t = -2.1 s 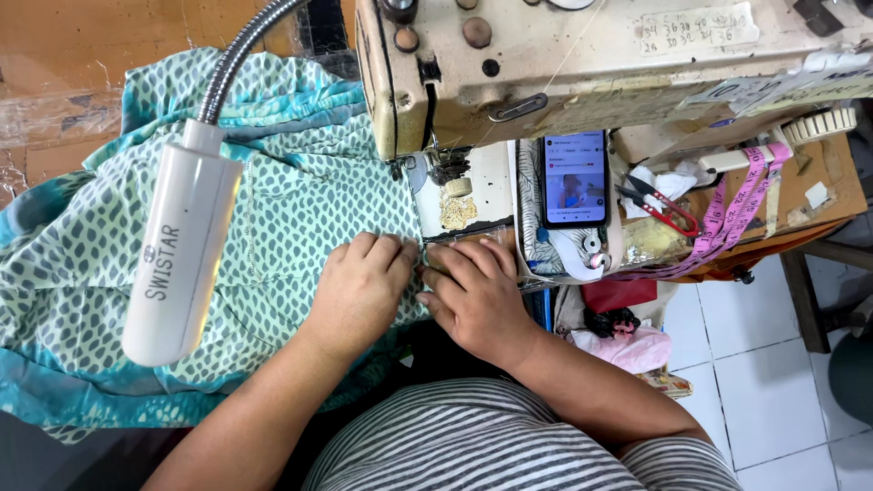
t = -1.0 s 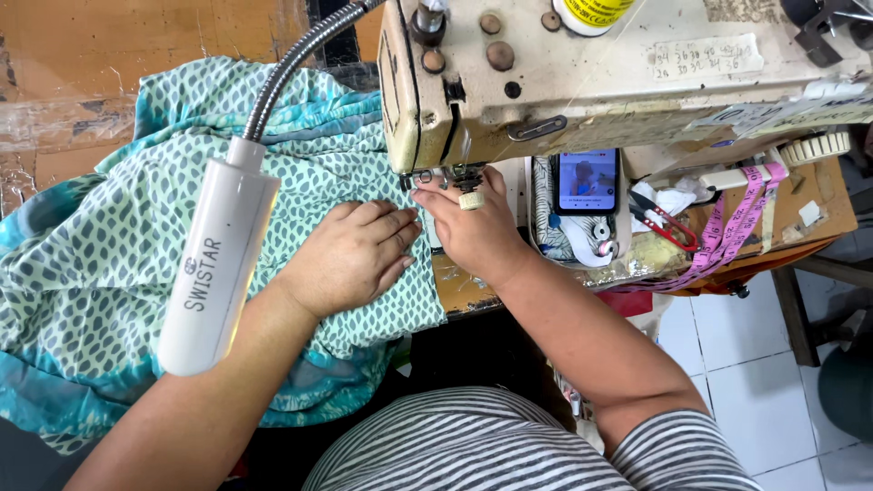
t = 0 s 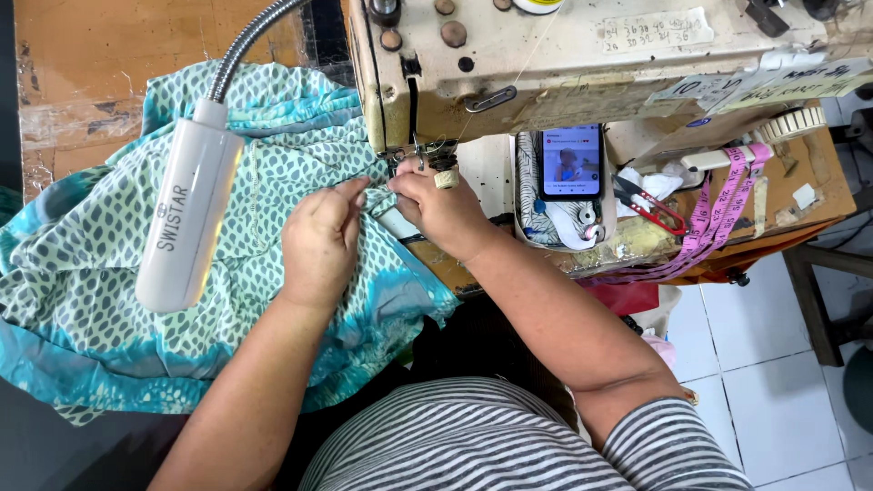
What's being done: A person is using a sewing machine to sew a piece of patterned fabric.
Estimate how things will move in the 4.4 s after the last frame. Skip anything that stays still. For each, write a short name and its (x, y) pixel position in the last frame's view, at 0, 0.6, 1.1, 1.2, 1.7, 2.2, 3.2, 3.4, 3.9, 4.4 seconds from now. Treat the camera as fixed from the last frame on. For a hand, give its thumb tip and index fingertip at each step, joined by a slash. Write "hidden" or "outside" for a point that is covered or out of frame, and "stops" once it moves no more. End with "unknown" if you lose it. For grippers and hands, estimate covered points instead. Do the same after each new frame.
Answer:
turquoise and green patterned fabric: (245, 245) (249, 246) (248, 246) (248, 246) (247, 247) (247, 241) (267, 243) stops
left hand: (363, 195)/(363, 196) (374, 202)/(369, 186) (394, 221)/(383, 186) (389, 212)/(379, 189) (387, 204)/(382, 194) (408, 256)/(404, 231) (425, 268)/(411, 218) (425, 264)/(411, 214) (422, 252)/(408, 203) (420, 241)/(406, 192)
right hand: (397, 197)/(390, 192) (396, 197)/(390, 192) (401, 196)/(394, 191) (401, 194)/(392, 190) (404, 198)/(396, 191) (422, 214)/(419, 218) (426, 216)/(412, 210) (428, 213)/(412, 204) (431, 210)/(404, 191) (451, 204)/(426, 185)

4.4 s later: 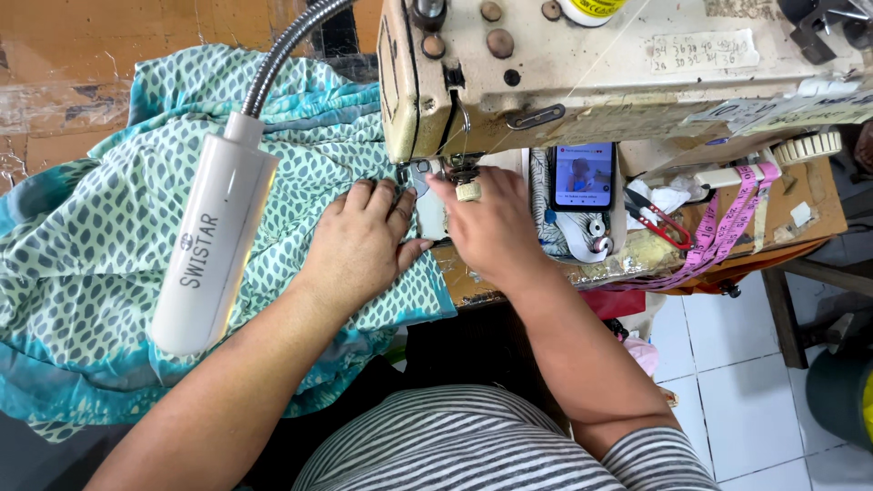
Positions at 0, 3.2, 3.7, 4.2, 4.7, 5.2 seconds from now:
turquoise and green patterned fabric: (266, 239) (250, 241) stops
left hand: (424, 245)/(410, 194) (401, 244)/(394, 226) (376, 222)/(362, 226) (367, 222)/(357, 208) (409, 246)/(406, 234) (428, 278)/(398, 212)

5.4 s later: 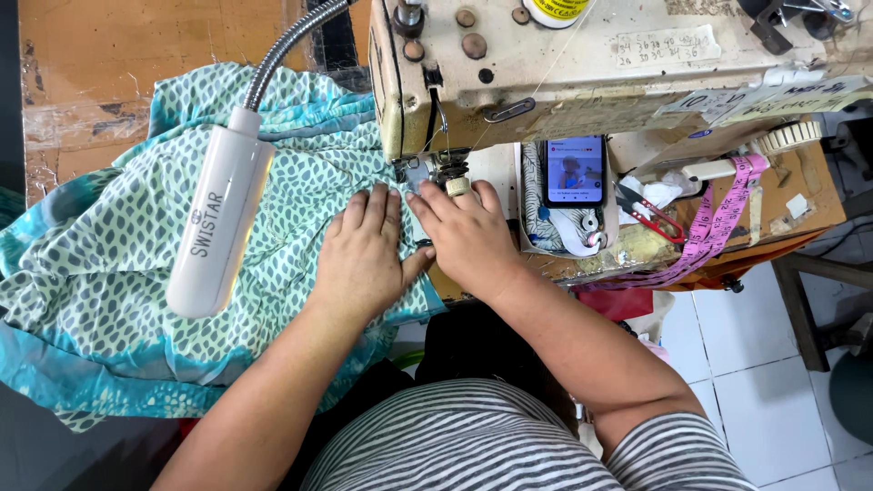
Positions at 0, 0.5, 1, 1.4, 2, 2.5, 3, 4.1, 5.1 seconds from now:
left hand: (431, 254)/(391, 195) (434, 239)/(395, 187) (433, 237)/(397, 190) (432, 244)/(400, 203) (432, 236)/(398, 195) (433, 232)/(396, 184) (433, 239)/(395, 185) (431, 233)/(404, 185) (433, 233)/(412, 185)
right hand: (426, 230)/(412, 196) (429, 194)/(417, 180) (429, 160)/(426, 150) (409, 174)/(417, 166) (417, 162)/(419, 176) (433, 166)/(427, 176) (429, 195)/(411, 185) (434, 189)/(412, 168) (688, 192)/(676, 159)

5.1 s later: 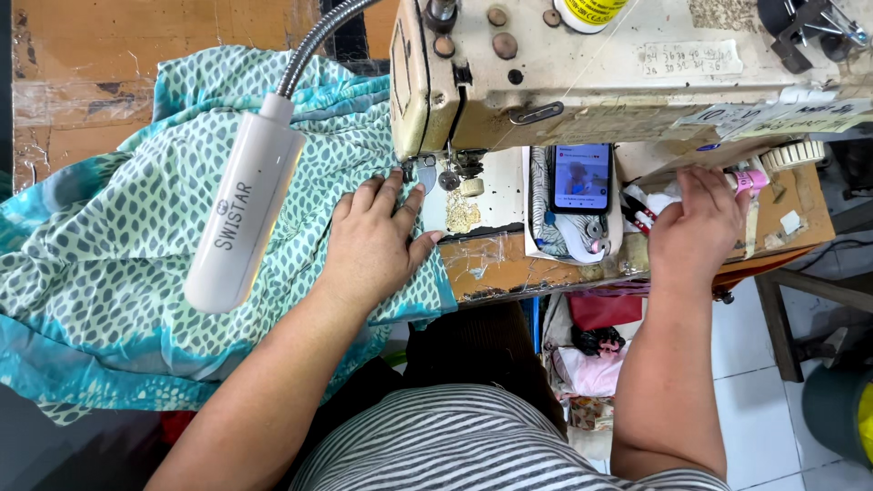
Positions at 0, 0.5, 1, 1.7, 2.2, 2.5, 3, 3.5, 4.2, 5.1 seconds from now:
turquoise and green patterned fabric: (276, 235) (277, 241) (280, 237) (255, 234) (256, 233) (254, 231) (267, 232) (230, 229) (215, 251) (217, 294)
left hand: (438, 235)/(418, 186) (438, 237)/(418, 184) (439, 243)/(417, 187) (395, 274)/(394, 226) (415, 268)/(417, 246) (419, 277)/(419, 250) (416, 292)/(420, 247) (411, 262)/(415, 220) (328, 269)/(284, 211) (374, 392)/(379, 388)
right hand: (690, 205)/(680, 173) (675, 213)/(657, 193) (672, 212)/(652, 197) (419, 317)/(406, 277) (417, 320)/(416, 282) (418, 320)/(420, 288) (420, 310)/(420, 276) (416, 290)/(413, 247) (436, 273)/(423, 239) (425, 382)/(418, 370)

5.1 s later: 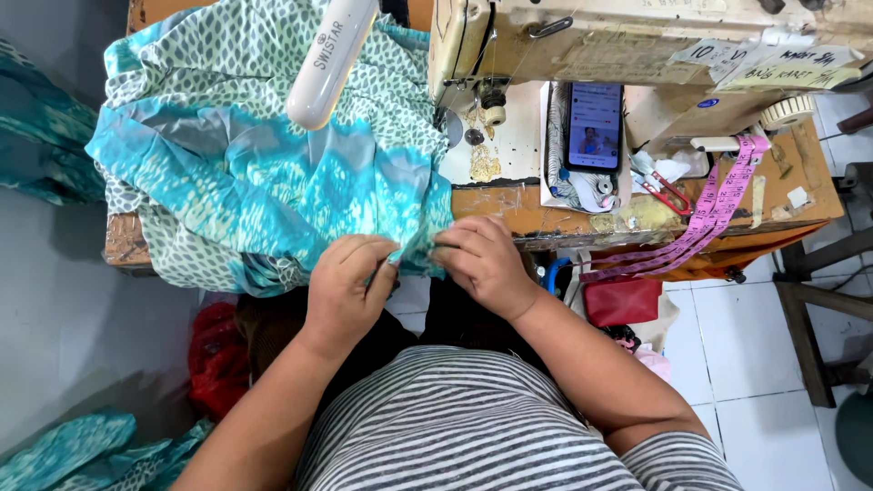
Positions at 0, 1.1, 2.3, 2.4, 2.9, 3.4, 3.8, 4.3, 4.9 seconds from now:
turquoise and green patterned fabric: (273, 150) (268, 167) (289, 160) (291, 159) (294, 162) (295, 152) (303, 152) (285, 151) (281, 154)
left hand: (393, 258)/(398, 257) (392, 253)/(403, 245) (429, 358)/(439, 355) (432, 363)/(440, 358) (434, 342)/(441, 334) (427, 273)/(424, 264) (420, 280)/(418, 272) (417, 285)/(417, 274) (418, 286)/(418, 276)
right hand: (438, 264)/(433, 257) (422, 298)/(411, 289) (455, 219)/(439, 216) (457, 219)/(445, 221) (446, 250)/(436, 240) (467, 215)/(447, 211) (461, 187)/(450, 176) (463, 187)/(447, 176) (461, 201)/(444, 201)

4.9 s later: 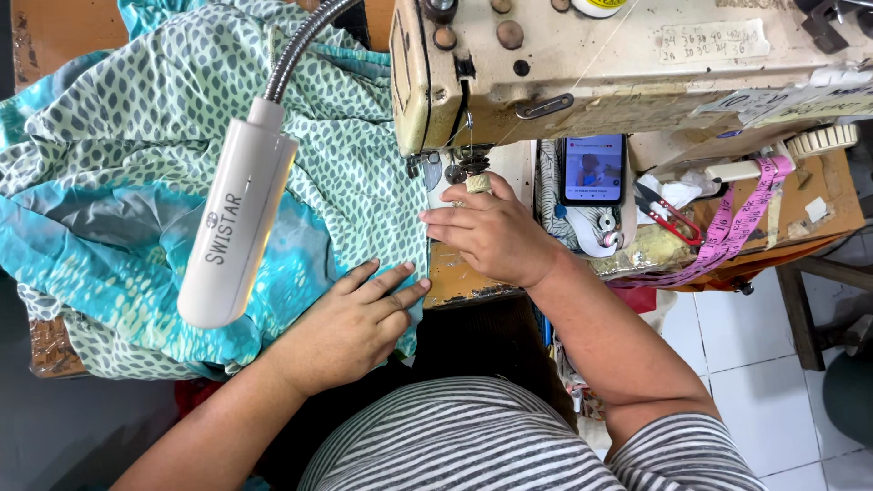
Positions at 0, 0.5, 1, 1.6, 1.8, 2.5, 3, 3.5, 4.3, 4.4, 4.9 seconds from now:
turquoise and green patterned fabric: (239, 198) (241, 196) (240, 197) (258, 202) (254, 201) (267, 202) (243, 205) (237, 201) (235, 202) (226, 204) (221, 193)
left hand: (404, 332)/(403, 320) (411, 314)/(413, 298) (408, 268)/(410, 254) (433, 310)/(425, 298) (419, 337)/(414, 323) (383, 336)/(391, 321) (388, 322)/(395, 313) (428, 336)/(425, 329) (420, 300)/(427, 285) (407, 286)/(425, 265) (394, 253)/(397, 255)
right hand: (447, 232)/(429, 230) (449, 223)/(420, 214) (449, 209)/(422, 190) (446, 203)/(422, 186) (442, 208)/(419, 192) (443, 216)/(433, 204) (386, 352)/(394, 353) (447, 216)/(423, 207) (440, 219)/(422, 214) (439, 223)/(420, 216) (410, 270)/(411, 243)

